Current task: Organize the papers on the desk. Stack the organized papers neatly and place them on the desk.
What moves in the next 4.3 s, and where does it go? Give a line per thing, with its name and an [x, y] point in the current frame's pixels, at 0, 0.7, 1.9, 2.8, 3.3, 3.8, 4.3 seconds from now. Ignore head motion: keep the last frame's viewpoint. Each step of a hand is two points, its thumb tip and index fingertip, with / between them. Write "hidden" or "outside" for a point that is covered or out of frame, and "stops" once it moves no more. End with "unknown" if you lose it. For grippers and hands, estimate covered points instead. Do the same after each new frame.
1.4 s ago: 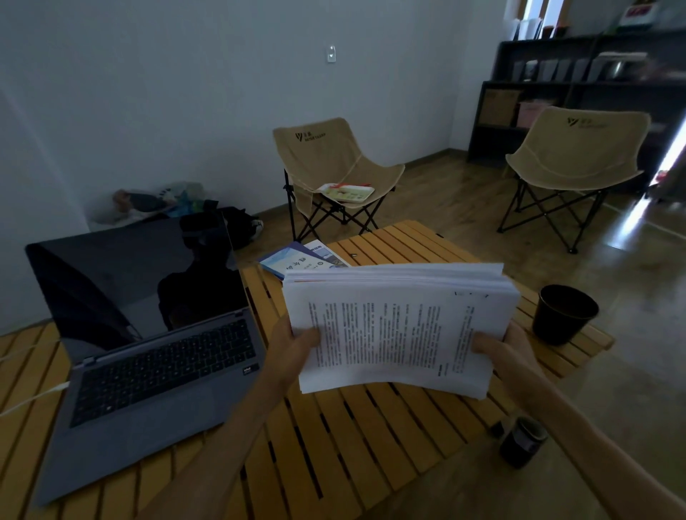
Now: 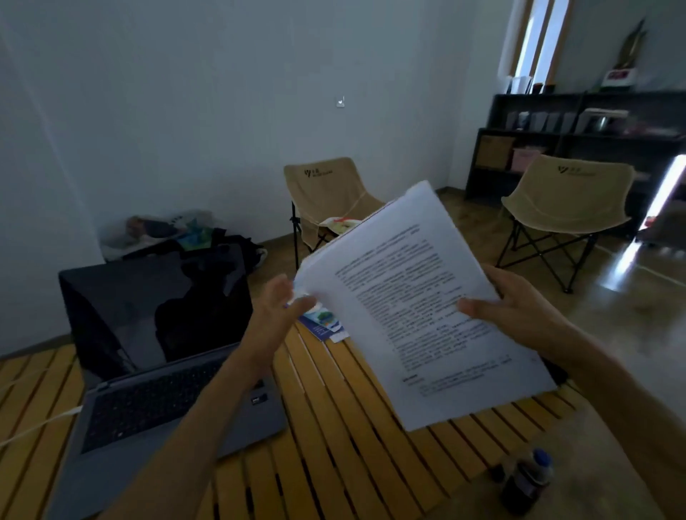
thick stack of printed white papers: [418, 306] [428, 342] [419, 310] [427, 291] stops
bunch of blue and purple brochures: [322, 319] [322, 319] [322, 319] [325, 296] [327, 302] [332, 303] [355, 282]
left hand: [320, 294]/[306, 282] [381, 310]/[385, 282] [377, 283]/[368, 277] [358, 288]/[347, 285] [328, 314]/[310, 302] [329, 316]/[322, 303] [351, 286]/[349, 280]
right hand: [458, 303]/[450, 280] [456, 376]/[454, 350] [488, 323]/[487, 320] [404, 287]/[403, 283] [345, 320]/[360, 310] [343, 313]/[349, 309] [367, 316]/[373, 297]

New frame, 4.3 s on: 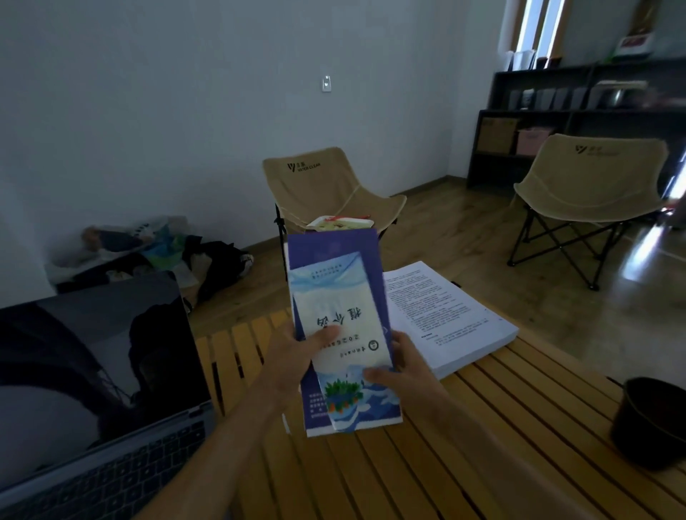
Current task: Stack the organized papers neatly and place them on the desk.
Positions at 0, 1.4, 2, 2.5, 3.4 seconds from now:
bunch of blue and purple brochures: [341, 327] [410, 307] [416, 312] stops
left hand: [337, 330]/[334, 318] [411, 312]/[392, 310] [479, 468]/[475, 468] [612, 478]/[576, 443] unknown
right hand: [363, 371]/[371, 338] [450, 313]/[446, 299] [596, 479]/[590, 466] [626, 452]/[674, 421] outside

